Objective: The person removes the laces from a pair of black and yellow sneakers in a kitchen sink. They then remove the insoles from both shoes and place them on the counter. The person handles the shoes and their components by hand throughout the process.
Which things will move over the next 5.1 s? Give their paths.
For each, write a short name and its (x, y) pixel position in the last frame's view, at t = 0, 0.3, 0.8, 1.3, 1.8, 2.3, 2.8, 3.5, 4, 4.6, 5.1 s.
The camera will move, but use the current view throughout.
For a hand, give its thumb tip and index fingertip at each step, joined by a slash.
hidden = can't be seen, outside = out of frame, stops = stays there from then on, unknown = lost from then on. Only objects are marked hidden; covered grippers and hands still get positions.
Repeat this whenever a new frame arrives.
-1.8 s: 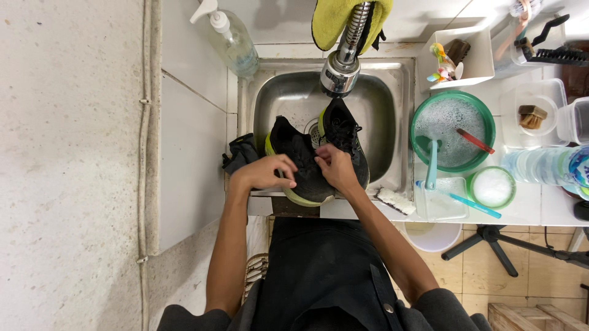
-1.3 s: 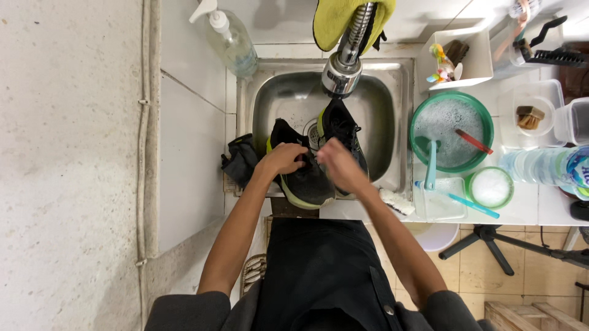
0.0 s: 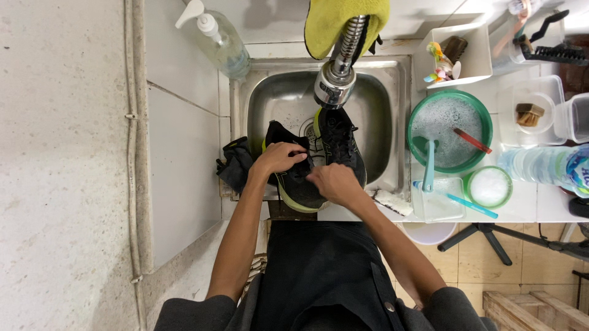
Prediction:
black shoelace: (309, 170) (307, 164) (307, 167) (316, 164) (312, 162) (387, 164) (524, 192) (503, 184) (479, 182) (470, 185) (477, 187)
left hand: (306, 154)/(306, 152) (308, 153)/(307, 152) (306, 150)/(306, 154) (302, 150)/(299, 146) (300, 151)/(294, 136) (394, 178)/(394, 173) (514, 205)/(533, 171) (501, 191)/(506, 180) (491, 167)/(526, 161) (509, 175)/(509, 172) (512, 181)/(517, 179)
right hand: (309, 177)/(318, 181) (338, 190)/(336, 198) (305, 172)/(313, 179) (318, 150)/(317, 170) (304, 168)/(308, 164) (379, 181)/(395, 149) (559, 199)/(551, 207) (539, 197)/(540, 187) (524, 203)/(533, 199) (516, 200)/(532, 202) (528, 200)/(531, 192)

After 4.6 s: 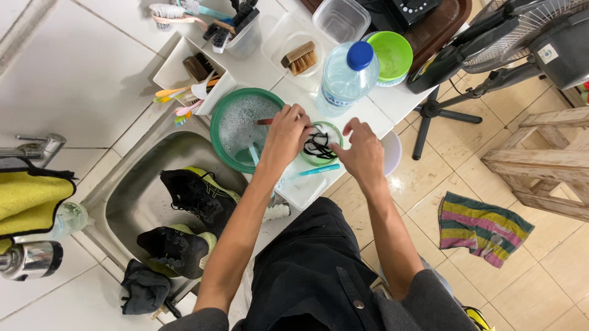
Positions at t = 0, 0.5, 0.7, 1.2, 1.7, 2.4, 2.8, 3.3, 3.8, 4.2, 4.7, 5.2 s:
black and yellow sneaker: (177, 250) (177, 250) (177, 250) (177, 250) (171, 257) (137, 247) (115, 257) stops
black and yellow sneaker: (202, 197) (202, 197) (202, 197) (202, 197) (202, 197) (203, 198) (216, 201) (207, 205) (208, 203) (205, 226) (207, 235) (207, 237)
black shoelace: (198, 196) (198, 196) (198, 196) (198, 196) (198, 196) (198, 196) (199, 197) (195, 206) (197, 206) (198, 228) (194, 229) (200, 244)
left hand: (311, 131)/(307, 129) (309, 140)/(311, 134) (321, 163)/(324, 158) (287, 171)/(288, 162) (162, 246)/(143, 244) (153, 248)/(136, 237) (180, 208)/(167, 198) (173, 220)/(153, 204) (172, 225)/(160, 218) (172, 246)/(155, 244) (175, 272)/(164, 269) (170, 274)/(173, 273)
right hand: (331, 145)/(345, 136) (332, 143)/(331, 134) (332, 137)/(328, 131) (282, 155)/(290, 161) (183, 256)/(187, 249) (183, 244)/(178, 229) (181, 209)/(177, 192) (167, 221)/(175, 216) (171, 202)/(186, 201) (166, 232)/(169, 237) (164, 207)/(166, 219) (169, 251)/(162, 246)

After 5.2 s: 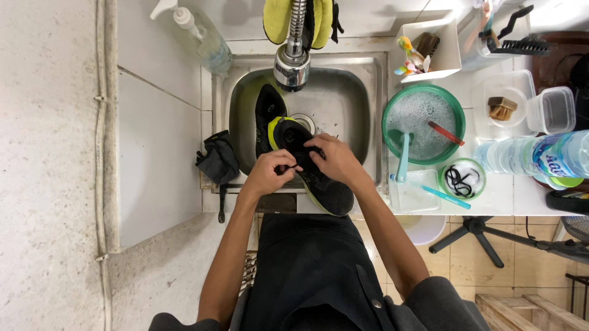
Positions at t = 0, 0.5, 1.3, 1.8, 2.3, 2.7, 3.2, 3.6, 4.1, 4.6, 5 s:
black shoelace: (311, 167) (312, 172) (313, 169) (310, 169) (312, 168) (314, 165) (323, 150) (305, 167) (313, 161) (316, 170) (311, 175)
left hand: (297, 169)/(299, 171) (294, 171)/(300, 179) (302, 165)/(298, 165) (299, 170)/(292, 169) (295, 172)/(290, 171) (292, 180)/(291, 170) (290, 188)/(289, 171) (291, 183)/(291, 167) (310, 170)/(293, 170) (313, 171)/(311, 176) (309, 189)/(302, 196)
right hand: (312, 152)/(304, 144) (323, 148)/(309, 141) (312, 152)/(313, 143) (302, 159)/(306, 158) (310, 149)/(311, 149) (302, 159)/(297, 143) (334, 136)/(331, 121) (299, 158)/(304, 161) (307, 154)/(299, 139) (320, 144)/(310, 134) (318, 143)/(314, 134)

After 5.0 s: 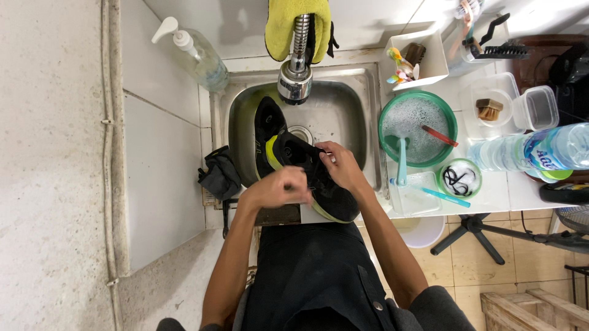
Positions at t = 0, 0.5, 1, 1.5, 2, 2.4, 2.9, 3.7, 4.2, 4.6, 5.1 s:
black shoelace: (316, 185) (301, 192) (303, 186) (301, 186) (304, 184) (306, 185) (329, 161) (318, 186) (319, 191) (308, 201) (319, 182)
left hand: (317, 198)/(310, 205) (276, 245)/(286, 256) (304, 182)/(301, 177) (299, 187)/(298, 183) (299, 187)/(298, 181) (300, 188)/(298, 182) (305, 186)/(293, 189) (302, 189)/(308, 194) (324, 224)/(313, 229) (303, 260)/(302, 253) (321, 174)/(313, 174)
right hand: (320, 153)/(315, 145) (321, 151)/(315, 145) (313, 170)/(314, 174) (304, 183)/(306, 177) (304, 182)/(306, 179) (300, 186)/(302, 182) (348, 133)/(344, 138) (325, 154)/(319, 145) (325, 152)/(322, 147) (323, 151)/(321, 148) (318, 153)/(321, 148)

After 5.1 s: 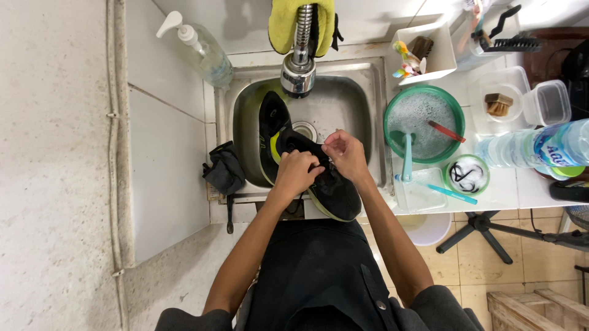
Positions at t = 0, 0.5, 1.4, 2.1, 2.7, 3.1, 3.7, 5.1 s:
black shoelace: (323, 177) (321, 169) (336, 154) (333, 148) (321, 173) (331, 161) (329, 172) (314, 186)
left hand: (325, 169)/(317, 169) (321, 185)/(316, 161) (308, 182)/(305, 178) (310, 185)/(307, 177) (314, 188)/(308, 177) (319, 184)/(303, 180) (320, 170)/(325, 181) (311, 241)/(301, 245)
right hand: (322, 148)/(325, 143) (319, 161)/(314, 156) (352, 128)/(355, 129) (319, 163)/(327, 149) (319, 173)/(322, 170) (323, 150)/(324, 152) (332, 155)/(328, 153) (326, 159)/(325, 153)

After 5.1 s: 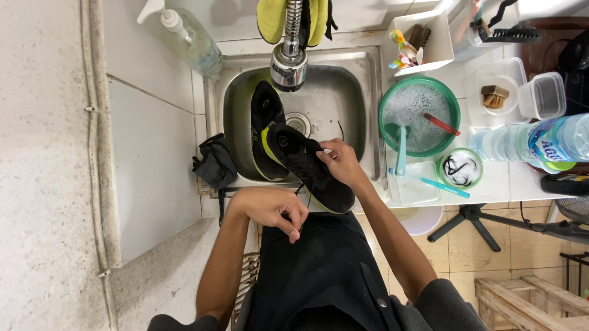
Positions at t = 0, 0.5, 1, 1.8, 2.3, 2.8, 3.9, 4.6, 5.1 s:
black shoelace: (306, 183) (314, 172) (332, 157) (322, 159) (319, 164) (329, 151) (314, 167) (318, 167) (313, 166)
left hand: (302, 240)/(292, 244) (309, 194)/(299, 170) (314, 176)/(306, 178) (315, 182)/(306, 178) (312, 182)/(305, 179) (315, 181)/(304, 178) (308, 179)/(306, 176) (313, 184)/(312, 181) (312, 179)/(309, 165)
right hand: (319, 153)/(318, 147) (318, 161)/(319, 141) (346, 137)/(337, 155) (318, 177)/(316, 171) (316, 177)/(316, 170) (334, 140)/(336, 141) (315, 176)/(312, 156) (321, 174)/(322, 162) (316, 175)/(317, 158)

